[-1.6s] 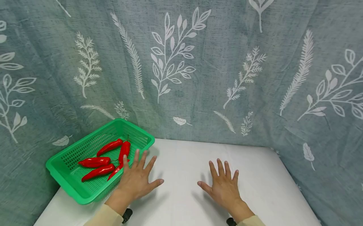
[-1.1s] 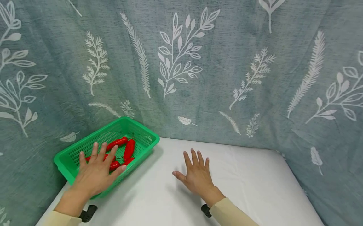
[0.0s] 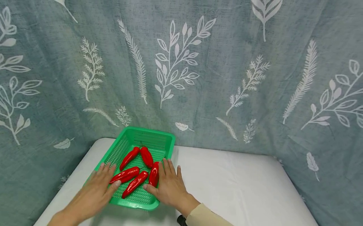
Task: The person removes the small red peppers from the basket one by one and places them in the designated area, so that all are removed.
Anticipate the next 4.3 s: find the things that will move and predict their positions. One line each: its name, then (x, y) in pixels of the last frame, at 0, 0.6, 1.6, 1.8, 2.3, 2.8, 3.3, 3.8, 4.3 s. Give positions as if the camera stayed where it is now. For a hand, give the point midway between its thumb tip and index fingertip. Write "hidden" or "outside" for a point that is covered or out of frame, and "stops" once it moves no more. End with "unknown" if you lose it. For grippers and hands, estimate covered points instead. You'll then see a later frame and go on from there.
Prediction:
green plastic basket: (136, 167) (145, 168) (182, 179) stops
left hand: (125, 172) (128, 171) (162, 169) (162, 163) unknown
right hand: (158, 170) (176, 168) (216, 179) (216, 179) unknown

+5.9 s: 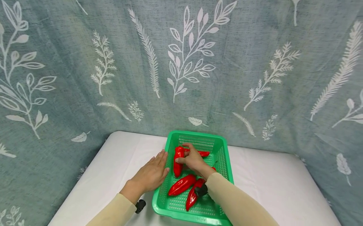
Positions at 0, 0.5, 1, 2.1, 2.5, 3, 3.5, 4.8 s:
small red pepper: (178, 161) (189, 154) (207, 152) (248, 159) (244, 168) (242, 170) (241, 170) (240, 166)
right hand: (183, 151) (193, 143) (209, 141) (248, 148) (244, 157) (241, 159) (241, 159) (244, 154)

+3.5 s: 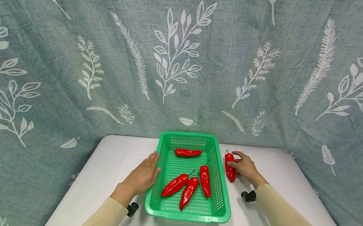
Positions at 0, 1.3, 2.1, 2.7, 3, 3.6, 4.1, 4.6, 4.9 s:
small red pepper: (188, 153) (188, 153) (188, 153) (188, 153) (177, 152) (177, 153) (176, 154) (181, 149) (184, 148)
right hand: (232, 156) (235, 151) (203, 138) (184, 145) (184, 147) (185, 151) (182, 154) (185, 142) (188, 141)

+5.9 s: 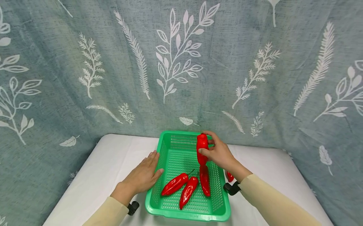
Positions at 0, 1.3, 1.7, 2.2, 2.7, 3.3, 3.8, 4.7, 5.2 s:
small red pepper: (202, 149) (241, 153) (247, 159) (245, 165) (244, 167) (242, 167) (241, 167) (240, 170) (240, 170)
right hand: (204, 140) (240, 143) (246, 149) (245, 156) (243, 158) (242, 159) (242, 159) (239, 150) (218, 146)

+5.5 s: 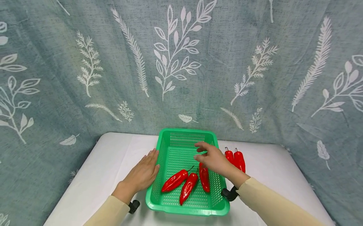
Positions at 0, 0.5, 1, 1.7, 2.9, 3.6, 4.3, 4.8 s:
small red pepper: (175, 180) (175, 180) (175, 181) (173, 181) (178, 163) (183, 158) (185, 157) (186, 155)
right hand: (198, 150) (183, 159) (180, 158) (174, 169) (180, 152) (185, 147) (187, 146) (188, 144)

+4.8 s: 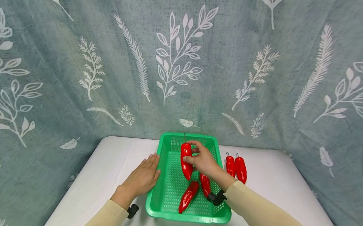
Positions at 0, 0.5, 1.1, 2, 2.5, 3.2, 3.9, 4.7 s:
small red pepper: (187, 160) (190, 159) (197, 157) (217, 155) (228, 155) (244, 159) (253, 165) (253, 171)
right hand: (189, 148) (192, 146) (199, 145) (218, 144) (229, 144) (244, 148) (254, 156) (254, 161)

